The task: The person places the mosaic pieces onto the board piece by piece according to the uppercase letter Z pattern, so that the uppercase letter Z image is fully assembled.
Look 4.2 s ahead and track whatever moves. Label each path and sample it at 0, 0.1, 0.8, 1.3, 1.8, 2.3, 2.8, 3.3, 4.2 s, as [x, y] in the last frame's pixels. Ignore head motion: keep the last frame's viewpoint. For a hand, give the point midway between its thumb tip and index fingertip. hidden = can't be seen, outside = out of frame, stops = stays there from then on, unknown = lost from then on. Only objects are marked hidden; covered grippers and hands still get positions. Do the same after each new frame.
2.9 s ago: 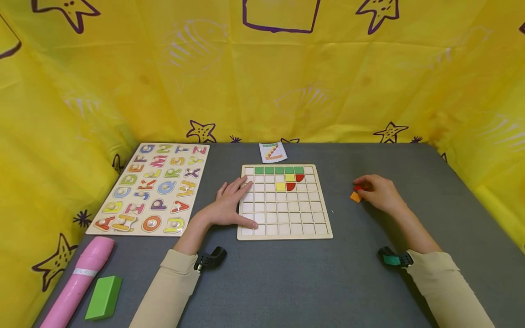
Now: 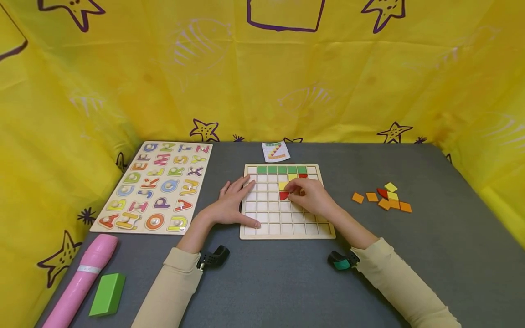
yellow square tile: [390, 187] [390, 187] [390, 187] [390, 187] [379, 183] [369, 180] [329, 185] [292, 194] [273, 196]
right hand: [285, 194] [287, 192] [330, 187] [380, 187] [377, 182] [368, 179] [328, 186] [290, 197] [271, 198]

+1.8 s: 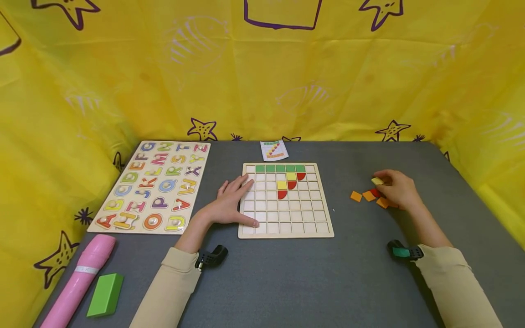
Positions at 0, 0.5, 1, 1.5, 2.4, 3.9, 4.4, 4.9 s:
yellow square tile: [377, 181] [367, 178] [328, 184] [290, 193] [272, 195] stops
red quarter-circle tile: [376, 192] [376, 192] [376, 192] [376, 192] [376, 192] [376, 192] [365, 186] [350, 183]
right hand: [375, 181] [366, 178] [326, 185] [288, 196] [269, 197] [374, 188] [367, 188] [351, 187]

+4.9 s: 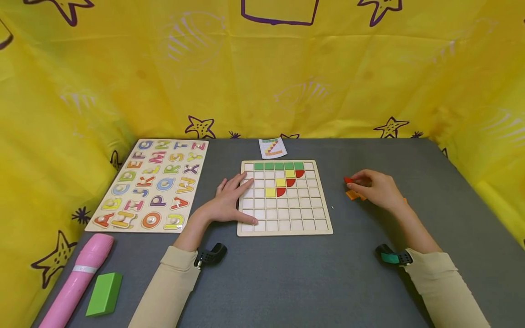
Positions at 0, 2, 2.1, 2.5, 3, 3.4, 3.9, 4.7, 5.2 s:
red quarter-circle tile: [349, 180] [271, 202] stops
yellow square tile: [388, 191] [388, 191] [388, 191] [388, 191] [388, 191] [379, 189] [369, 187] [334, 188] [301, 202]
right hand: [350, 184] [271, 203] [271, 202] [277, 200] [321, 193] [378, 187] [369, 186] [334, 190] [299, 204]

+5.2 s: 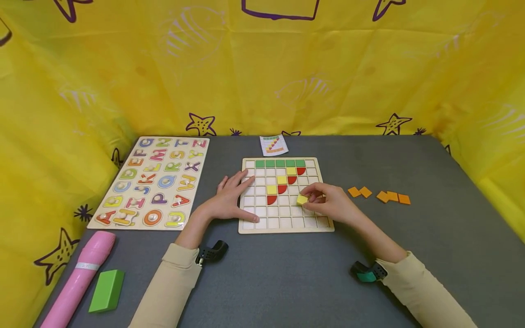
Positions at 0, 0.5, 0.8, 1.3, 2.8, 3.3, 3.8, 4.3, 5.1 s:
yellow square tile: [302, 200] [276, 203] [262, 200] stops
orange square tile: [354, 191] [354, 191] [354, 191] [354, 191] [350, 192] [339, 190] [294, 200] [268, 209] [261, 211]
right hand: [300, 202] [274, 207] [263, 206] [260, 203] [348, 193] [338, 192] [295, 206] [268, 215] [264, 213]

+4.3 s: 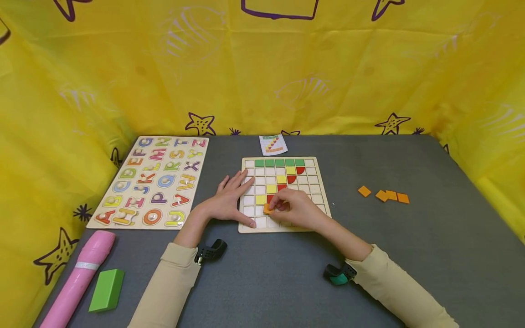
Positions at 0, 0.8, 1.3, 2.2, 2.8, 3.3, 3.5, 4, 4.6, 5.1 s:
orange square tile: [364, 190] [364, 190] [362, 190] [358, 189] [327, 187] [295, 206] [285, 210] [273, 210] stops
right hand: [268, 214] [264, 212] [324, 194] [356, 189] [327, 191] [294, 210] [285, 214] [272, 212] [280, 210] [306, 206]

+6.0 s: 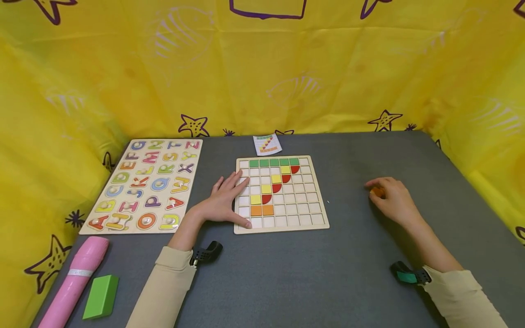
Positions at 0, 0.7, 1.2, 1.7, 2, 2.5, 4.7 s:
orange square tile: [377, 192] [350, 192] [308, 202] [282, 208] stops
orange square tile: [385, 191] [385, 191] [385, 191] [385, 191] [385, 191] [385, 191] [349, 194]
right hand: [367, 192] [347, 193] [306, 202] [281, 209] [280, 209] [299, 204] [348, 195]

